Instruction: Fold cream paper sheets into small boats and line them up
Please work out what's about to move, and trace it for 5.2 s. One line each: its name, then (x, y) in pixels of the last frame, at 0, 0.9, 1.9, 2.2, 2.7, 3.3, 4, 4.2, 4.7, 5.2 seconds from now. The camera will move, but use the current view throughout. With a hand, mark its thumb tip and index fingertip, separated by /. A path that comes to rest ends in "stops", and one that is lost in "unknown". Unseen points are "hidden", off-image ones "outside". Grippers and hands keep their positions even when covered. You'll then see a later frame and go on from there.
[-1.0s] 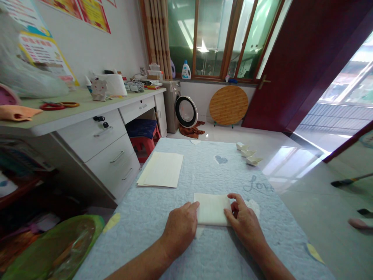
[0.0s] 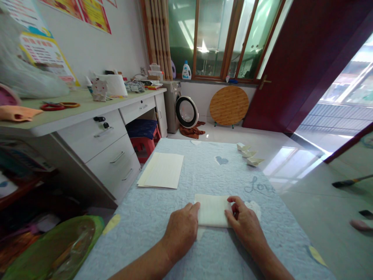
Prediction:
left hand: (194, 215)/(200, 206) (193, 216)/(199, 204) (192, 217)/(199, 207) (198, 214)/(205, 207) (201, 227)/(207, 222) (190, 246)/(199, 227) (189, 242)/(197, 229) (189, 241)/(197, 230) (206, 235)/(213, 226) (207, 225)/(207, 229)
right hand: (227, 210)/(226, 204) (228, 209)/(226, 203) (229, 211)/(228, 206) (229, 211)/(227, 208) (224, 212)/(221, 218) (204, 220)/(216, 211) (230, 222)/(227, 199) (237, 224)/(231, 200) (233, 234)/(223, 221) (225, 228)/(221, 231)

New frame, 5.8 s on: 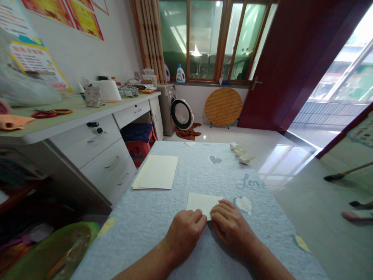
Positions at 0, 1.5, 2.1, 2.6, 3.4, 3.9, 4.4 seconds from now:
left hand: (200, 221)/(202, 228) (196, 216)/(199, 199) (197, 216)/(202, 217) (197, 219)/(203, 212) (196, 219)/(202, 214) (196, 219)/(202, 212) (204, 231)/(203, 211)
right hand: (216, 220)/(212, 226) (219, 213)/(219, 217) (220, 210)/(218, 194) stops

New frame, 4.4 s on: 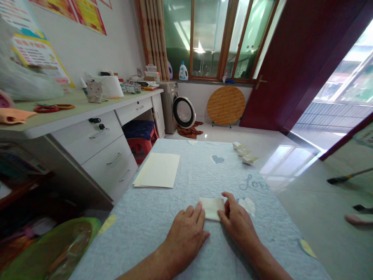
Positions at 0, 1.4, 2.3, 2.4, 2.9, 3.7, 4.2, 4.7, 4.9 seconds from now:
left hand: (206, 232)/(205, 212) (198, 228)/(202, 226) (197, 226)/(201, 226) (197, 228)/(201, 227) (196, 229)/(201, 225) (200, 222)/(201, 206) (199, 214)/(203, 216) (197, 222)/(208, 218) (195, 216)/(205, 211)
right hand: (222, 210)/(221, 195) (214, 213)/(213, 216) (207, 214)/(211, 209) (209, 215)/(212, 207) (228, 217)/(225, 200) (223, 210)/(220, 210) (228, 209)/(224, 212) (221, 219)/(215, 221) (216, 232)/(213, 230)

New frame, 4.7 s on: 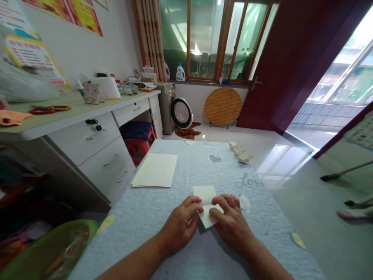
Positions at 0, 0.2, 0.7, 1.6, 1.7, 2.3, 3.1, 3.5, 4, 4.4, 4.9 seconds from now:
left hand: (194, 219)/(205, 215) (192, 214)/(202, 208) (188, 216)/(199, 213) (195, 212)/(196, 213) (195, 212)/(196, 213) (194, 210)/(195, 212) (200, 235)/(205, 226) (197, 236)/(203, 220) (197, 232)/(205, 219) (197, 233)/(203, 220) (196, 231)/(203, 216)
right hand: (217, 216)/(211, 218) (212, 228)/(209, 226) (204, 222)/(205, 230) (210, 215)/(213, 223) (211, 215)/(213, 222) (212, 214)/(213, 220) stops

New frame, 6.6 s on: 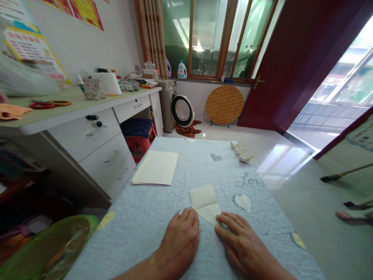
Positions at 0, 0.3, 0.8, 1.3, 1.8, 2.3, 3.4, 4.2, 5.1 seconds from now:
cream paper sheet with folds: (206, 205) (207, 205) (207, 206) (207, 212) (210, 214) (212, 215) (208, 218) stops
left hand: (195, 228)/(199, 223) (195, 228)/(199, 224) (195, 223)/(201, 217) (201, 225)/(205, 214) (200, 225)/(209, 219) (206, 226)/(213, 221) (202, 222)/(208, 211) (203, 220)/(211, 208) (200, 219)/(208, 207)
right hand: (230, 244)/(212, 230) (230, 235)/(222, 237) (211, 194)/(205, 184) (220, 205)/(213, 200) (218, 204)/(212, 188) (216, 203)/(214, 191) (213, 207)/(209, 208) (212, 204)/(211, 209) (212, 214)/(208, 211)

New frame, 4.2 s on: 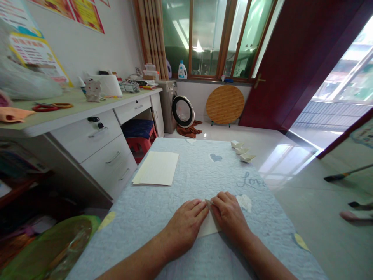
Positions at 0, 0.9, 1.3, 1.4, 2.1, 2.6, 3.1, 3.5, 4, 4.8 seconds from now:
right hand: (212, 204)/(212, 210) (212, 214)/(208, 211) (213, 214)/(209, 213) (213, 215)/(209, 213) (213, 216)/(210, 214) (214, 216)/(211, 216) (217, 221)/(209, 216) (221, 220)/(212, 212) (216, 210)/(213, 215) (222, 220)/(221, 225)

